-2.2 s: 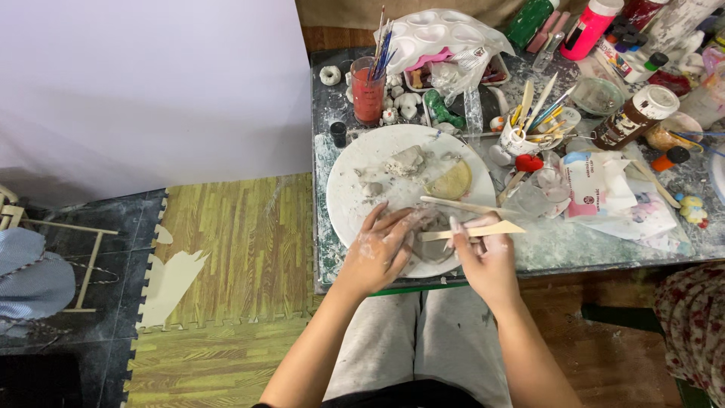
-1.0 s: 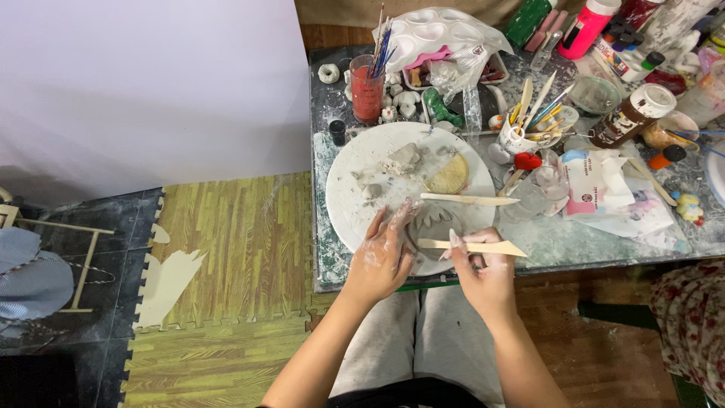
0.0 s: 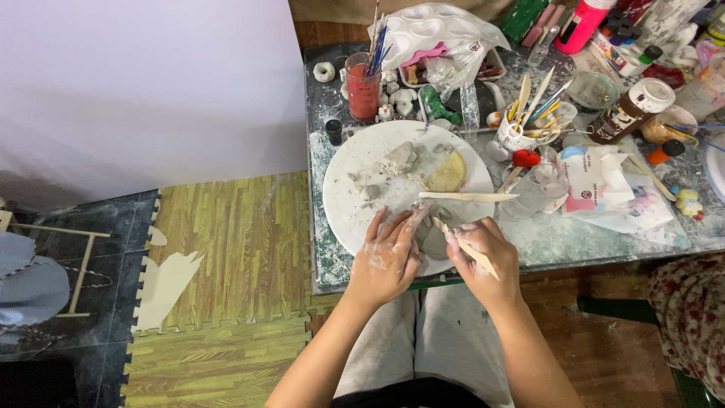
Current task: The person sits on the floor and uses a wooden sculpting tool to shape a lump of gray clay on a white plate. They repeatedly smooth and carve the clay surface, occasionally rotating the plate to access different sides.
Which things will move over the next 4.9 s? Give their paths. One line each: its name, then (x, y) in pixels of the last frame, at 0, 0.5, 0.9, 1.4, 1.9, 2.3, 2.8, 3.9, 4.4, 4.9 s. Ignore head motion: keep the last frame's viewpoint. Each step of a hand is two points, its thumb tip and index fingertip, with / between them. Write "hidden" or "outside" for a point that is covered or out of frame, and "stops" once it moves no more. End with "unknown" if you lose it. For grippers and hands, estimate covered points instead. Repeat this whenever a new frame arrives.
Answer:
wooden sculpting tool: (467, 248) (474, 252) (511, 244) (472, 250) (497, 266) (491, 236) (477, 260) (501, 249) (488, 243) (491, 252)
left hand: (413, 252)/(421, 206) (416, 255)/(422, 207) (419, 258)/(426, 209) (417, 256)/(427, 208) (417, 257)/(424, 210) (419, 257)/(428, 210) (419, 258)/(430, 211) (427, 256)/(431, 207) (438, 231)/(438, 185) (437, 229)/(436, 184)
right hand: (452, 238)/(464, 237) (452, 237)/(465, 235) (489, 235)/(502, 238) (454, 237)/(466, 240) (475, 243)/(484, 256) (473, 227)/(480, 233) (462, 255)/(473, 252) (482, 239)/(493, 232) (469, 238)/(476, 229) (473, 242)/(487, 237)

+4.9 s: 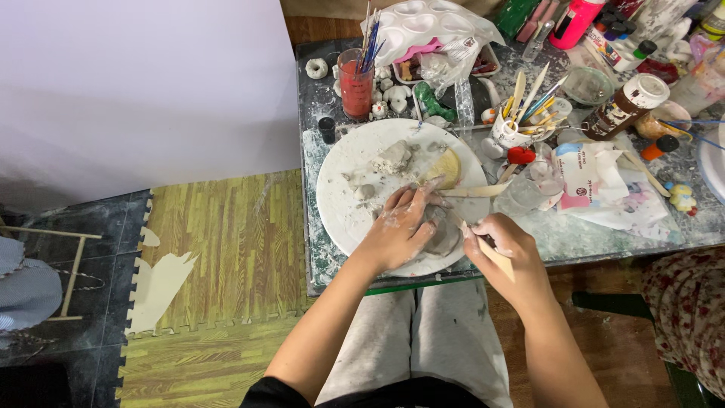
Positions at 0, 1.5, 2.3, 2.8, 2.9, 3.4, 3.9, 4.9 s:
wooden sculpting tool: (487, 249) (464, 259) (494, 254) (460, 262) (461, 262) (498, 265) (459, 268) (461, 267)
flat carved gray clay piece: (439, 231) (429, 235) stops
left hand: (432, 227)/(432, 182) (417, 235)/(424, 178) (409, 230)/(418, 191) (410, 232)/(415, 192) (410, 233)/(415, 191) (405, 250)/(420, 197) (409, 247)/(410, 190) (412, 245)/(414, 191)
right hand: (469, 240)/(483, 235) (452, 249)/(458, 242) (477, 252)/(482, 241) (448, 252)/(455, 244) (445, 254)/(453, 246) (481, 251)/(490, 252) (443, 255)/(453, 250) (447, 253)/(458, 247)

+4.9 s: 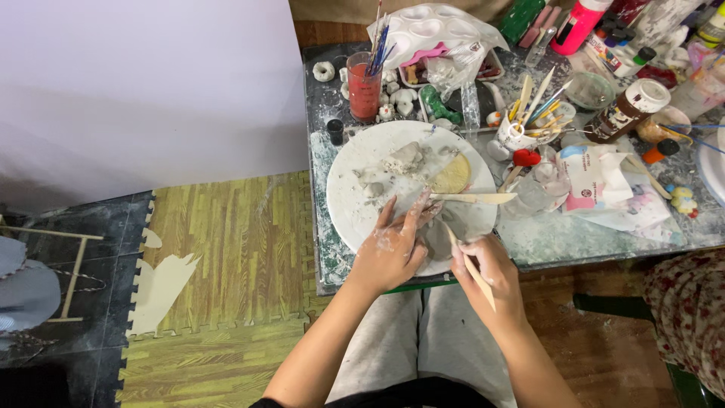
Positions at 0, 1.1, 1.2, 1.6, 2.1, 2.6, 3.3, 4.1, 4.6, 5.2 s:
wooden sculpting tool: (469, 265) (478, 241) (475, 245) (491, 257) (458, 266) (441, 260) (513, 215) (470, 178) (478, 243) (455, 257)
flat carved gray clay piece: (438, 235) (436, 233) (436, 234) (437, 233) (437, 231) (441, 223) (441, 229) (439, 228) (437, 224) (451, 218)
left hand: (421, 244)/(424, 190) (415, 251)/(414, 197) (412, 246)/(412, 193) (411, 246)/(412, 192) (410, 242)/(407, 187) (419, 248)/(419, 198) (410, 250)/(396, 194) (407, 253)/(396, 192) (410, 254)/(401, 195) (435, 264)/(425, 206)
right hand: (455, 251)/(467, 246) (460, 234)/(462, 232) (458, 239)/(459, 239) (468, 246)/(469, 246) (445, 256)/(450, 249) (434, 253)/(439, 243) (494, 218)/(492, 212) (457, 186)/(457, 183) (456, 234)/(472, 232) (446, 249)/(454, 251)

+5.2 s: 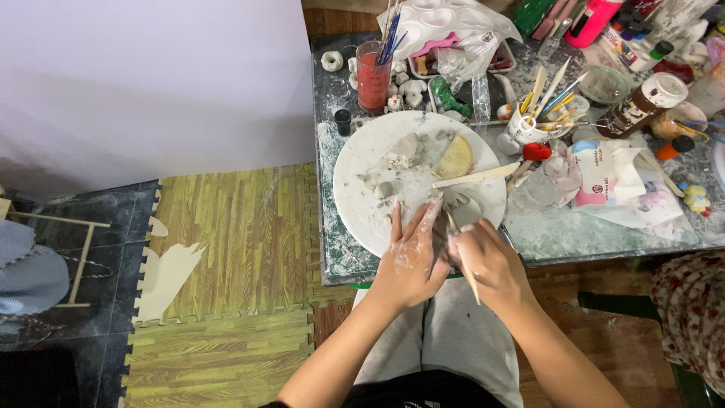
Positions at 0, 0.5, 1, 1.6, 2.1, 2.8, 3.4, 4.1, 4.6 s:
wooden sculpting tool: (462, 255) (474, 261) (469, 253) (463, 250) (508, 251) (524, 268) (525, 262) (503, 250) (490, 244)
left hand: (441, 261)/(433, 203) (441, 256)/(432, 202) (443, 255)/(431, 201) (445, 253)/(430, 202) (432, 255)/(425, 195) (444, 264)/(449, 212) (448, 268)/(455, 221) (446, 269)/(446, 218) (442, 262)/(433, 210)
right hand: (453, 247)/(461, 249) (465, 247)/(471, 246) (453, 238)/(463, 237) (457, 242)/(462, 238) (490, 243)/(497, 237) (507, 252)/(517, 251) (507, 248)/(517, 244) (484, 241)/(488, 245) (473, 237)/(475, 242)

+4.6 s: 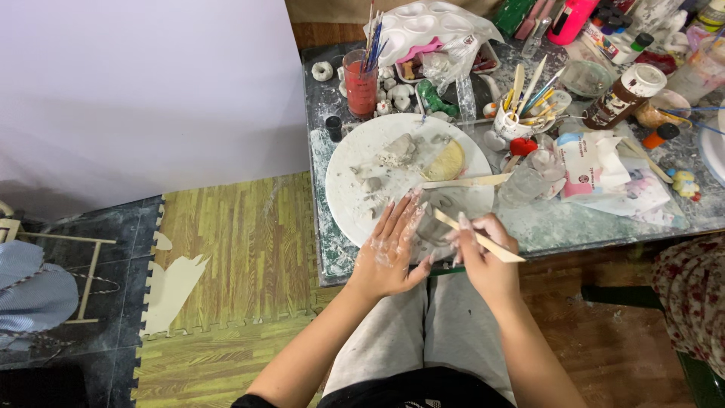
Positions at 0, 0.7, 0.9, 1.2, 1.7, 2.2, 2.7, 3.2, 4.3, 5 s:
wooden sculpting tool: (479, 237) (492, 252) (471, 249) (458, 252) (474, 252) (510, 245) (487, 235) (509, 237) (511, 232) (514, 223)
left hand: (432, 257)/(420, 206) (418, 236)/(419, 190) (420, 238)/(417, 183) (425, 235)/(414, 182) (427, 237)/(414, 183) (428, 238)/(419, 185) (425, 239)/(425, 187) (438, 244)/(439, 193) (437, 244)/(422, 184) (437, 253)/(447, 208)
right hand: (462, 231)/(464, 236) (478, 245)/(483, 241) (458, 248)/(465, 242) (447, 253)/(452, 243) (460, 250)/(465, 242) (490, 236)/(496, 238) (469, 224)/(476, 236) (494, 230)/(501, 226) (494, 229)/(496, 216) (498, 219)/(507, 215)

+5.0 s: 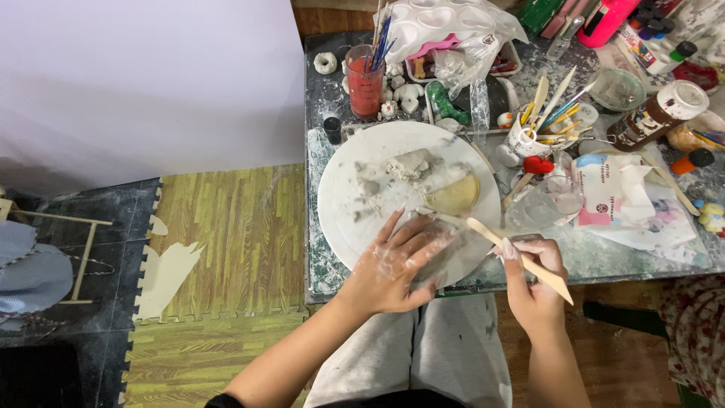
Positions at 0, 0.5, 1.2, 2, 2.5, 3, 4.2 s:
wooden sculpting tool: (520, 257) (501, 270) (464, 279) (484, 274) (506, 275) (468, 278) (478, 290)
flat carved gray clay piece: (431, 255) (403, 247) (410, 248) (419, 251) (422, 249) (424, 250) (418, 248)
left hand: (433, 284)/(447, 236) (392, 255)/(388, 213) (392, 245)/(386, 213) (415, 276)/(413, 224) (417, 277)/(418, 229) (424, 284)/(432, 238) (412, 268)/(412, 212)
right hand: (503, 251)/(513, 247) (486, 264)/(494, 263) (443, 273)/(452, 270) (469, 262)/(479, 274) (491, 263)/(503, 264) (457, 270)/(465, 266) (464, 279)/(474, 277)

